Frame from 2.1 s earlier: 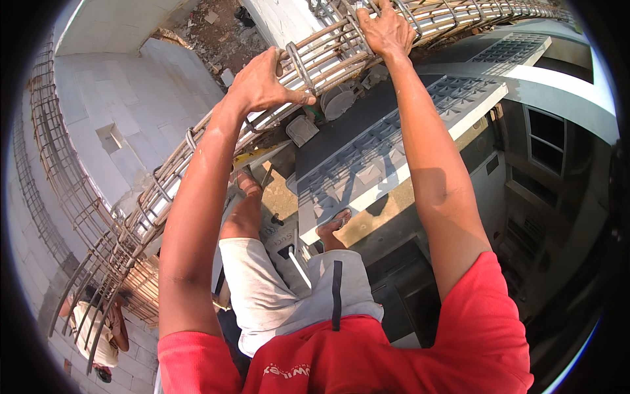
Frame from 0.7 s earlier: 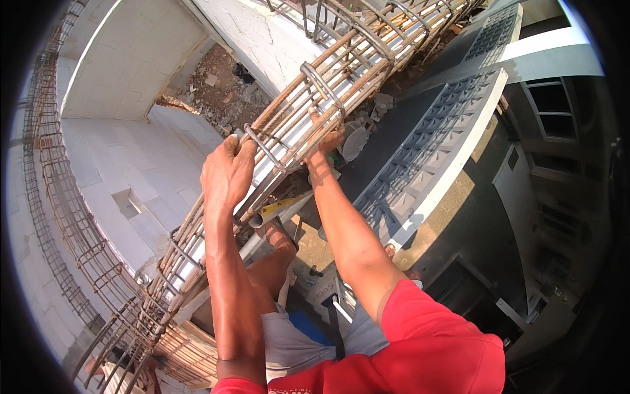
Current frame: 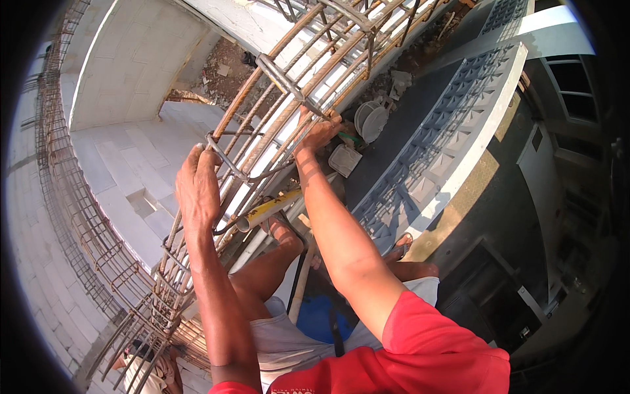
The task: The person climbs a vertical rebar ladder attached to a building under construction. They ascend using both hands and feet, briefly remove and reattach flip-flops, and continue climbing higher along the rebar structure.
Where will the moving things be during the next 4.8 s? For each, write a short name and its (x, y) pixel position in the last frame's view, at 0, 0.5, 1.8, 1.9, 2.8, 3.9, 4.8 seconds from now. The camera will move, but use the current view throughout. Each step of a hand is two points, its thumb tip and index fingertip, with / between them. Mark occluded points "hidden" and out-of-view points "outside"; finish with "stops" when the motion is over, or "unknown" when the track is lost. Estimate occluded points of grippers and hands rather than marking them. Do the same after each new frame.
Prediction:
long thick rebar cage: (290, 94) (287, 91) (306, 106) (308, 104) (321, 88) (298, 84) (301, 79)
left hand: (209, 153)/(211, 166) (268, 171)/(215, 158) (256, 161)/(207, 143) (258, 161)/(208, 145) (249, 160)/(200, 139) (250, 166)/(199, 145) (260, 169)/(210, 149)
right hand: (301, 99)/(331, 113) (377, 105)/(387, 96) outside outside outside outside outside

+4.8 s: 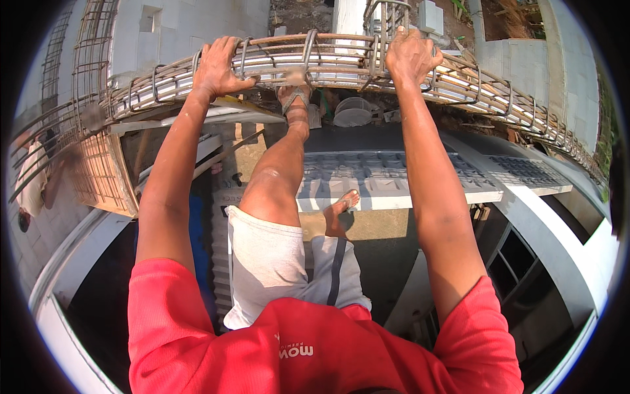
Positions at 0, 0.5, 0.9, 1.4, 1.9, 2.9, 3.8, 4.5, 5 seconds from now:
long thick rebar cage: (325, 59) (321, 64) (337, 61) (344, 64) (354, 61) (360, 59) (358, 59) (356, 55) (360, 49)
shorter narrow rebar cage: (389, 18) (389, 18) (389, 18) (389, 18) (389, 18) outside outside outside outside
left hand: (255, 78)/(243, 41) (342, 51)/(305, 33) (335, 45)/(307, 27) (322, 49)/(308, 36) (325, 42)/(301, 34) outside outside outside outside
right hand: (400, 31)/(407, 38) (399, 34)/(413, 38) (400, 31)/(411, 35) (405, 36)/(414, 40) (404, 34)/(411, 43) (405, 37)/(409, 50) (406, 44)/(409, 53) (411, 47)/(415, 49) (416, 50)/(424, 45)

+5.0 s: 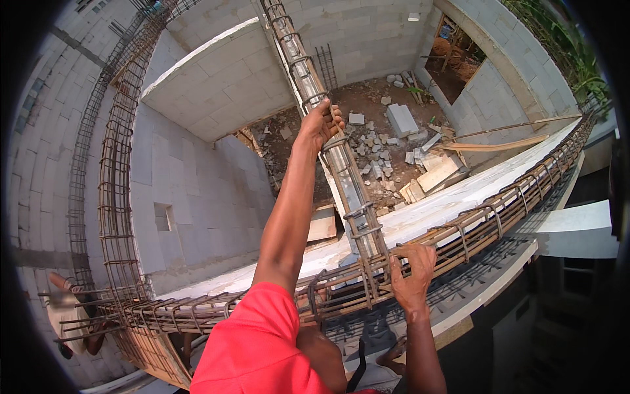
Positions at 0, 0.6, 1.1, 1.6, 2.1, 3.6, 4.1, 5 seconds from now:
long thick rebar cage: (349, 288) (352, 288) (354, 290) (354, 292) (356, 290) (370, 277) (348, 286) (348, 286)
shorter narrow rebar cage: (320, 113) (351, 185) (362, 193) (362, 194) (368, 206) (368, 222) (334, 132) (336, 113)
left hand: (325, 100)/(336, 107) (323, 127)/(337, 130) (324, 127)/(336, 131) (329, 121)/(337, 127) (332, 124)/(339, 126) (370, 240)/(368, 257) (375, 243)/(365, 259) (386, 233)/(379, 255)
right hand: (395, 260)/(400, 253) (392, 273)/(397, 267) (393, 273)/(398, 270) (393, 275)/(397, 271) (398, 275)/(401, 271) (389, 267)/(397, 262) (364, 183)/(385, 166) (341, 170)/(351, 163)

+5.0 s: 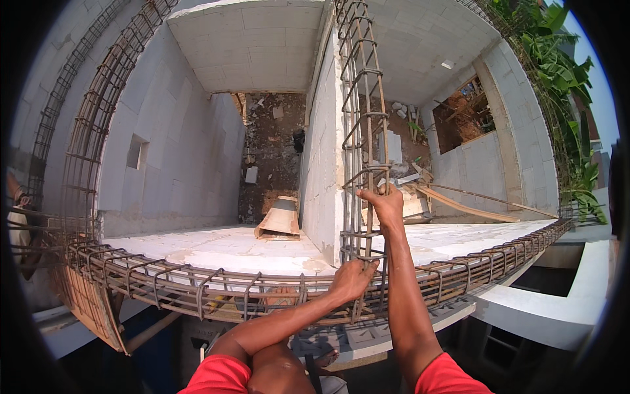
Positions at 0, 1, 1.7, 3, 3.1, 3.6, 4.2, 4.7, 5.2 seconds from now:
long thick rebar cage: (325, 295) (325, 295) (325, 295) (344, 303) (343, 302) (352, 298) (347, 301) (356, 300) (365, 299)
shorter narrow rebar cage: (364, 133) (367, 122) (367, 165) (376, 212) (377, 211) (385, 215) (369, 225) (373, 214) (380, 211)
left hand: (378, 263)/(360, 279) (384, 160)/(352, 148) (367, 138)/(377, 148) (377, 185)/(382, 197) (377, 181)/(384, 194) (383, 192)/(378, 195) (377, 179)/(379, 186) (371, 178)/(372, 182) (371, 174)/(377, 177)
right hand: (361, 193)/(369, 190) (356, 199)/(371, 205) (351, 201)/(366, 202) (361, 320)/(361, 315) (357, 319)/(359, 316) (356, 317)/(355, 314) (354, 321)/(353, 313) (347, 322)/(359, 307) (376, 324)/(379, 321)

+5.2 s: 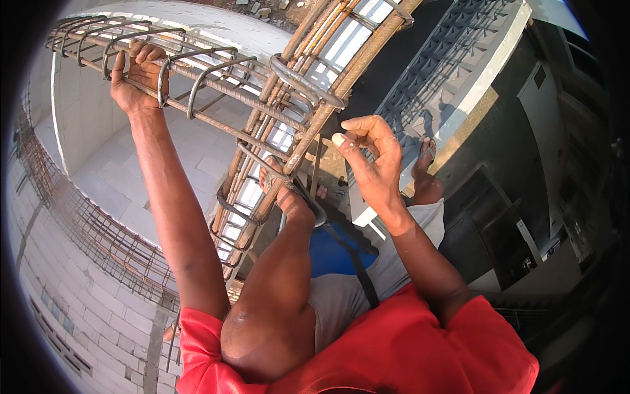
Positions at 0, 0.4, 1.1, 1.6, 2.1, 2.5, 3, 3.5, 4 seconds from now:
long thick rebar cage: (276, 128) (277, 130) (276, 139) (263, 148) (262, 153) (266, 150) (267, 130) (264, 139) (269, 146)
shorter narrow rebar cage: (148, 61) (139, 67) (164, 79) stops
left hand: (116, 62)/(128, 47) (110, 66)/(129, 49) (187, 184)/(188, 180) (208, 190)/(227, 195) (210, 185)/(226, 186) (212, 186)/(223, 185) (213, 175)/(229, 178) (213, 177)/(226, 179) (216, 184)/(211, 179)
right hand: (338, 139)/(350, 124) outside outside outside outside outside outside outside outside

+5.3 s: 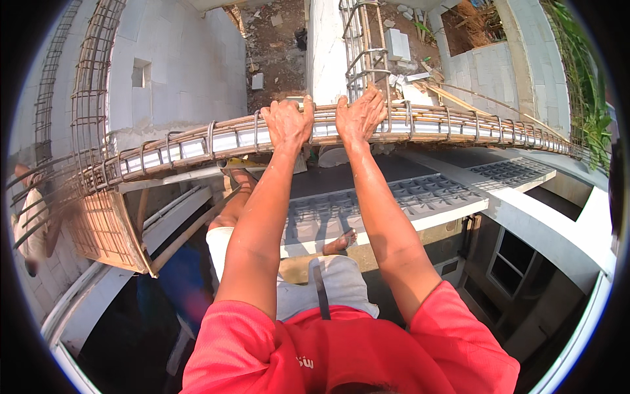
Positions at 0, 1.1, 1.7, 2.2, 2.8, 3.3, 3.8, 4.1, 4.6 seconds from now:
long thick rebar cage: (330, 124) (339, 157) (337, 163) (336, 165) (321, 161) (321, 161) (321, 161) (321, 161) (336, 160)
shorter narrow rebar cage: (362, 34) (362, 34) (362, 34) (362, 34) outside outside outside outside outside
left hand: (310, 100)/(297, 112) (180, 135)/(176, 143) (179, 134)/(177, 145) (176, 138)/(173, 150) (325, 72)/(307, 72) (389, 73)/(361, 73) (389, 66)/(361, 66) (264, 108)/(234, 127) (251, 127)/(226, 146)
right hand: (347, 100)/(372, 84) (349, 108)/(360, 113) (353, 114)/(364, 115) (383, 10)/(400, 16) outside outside outside outside outside

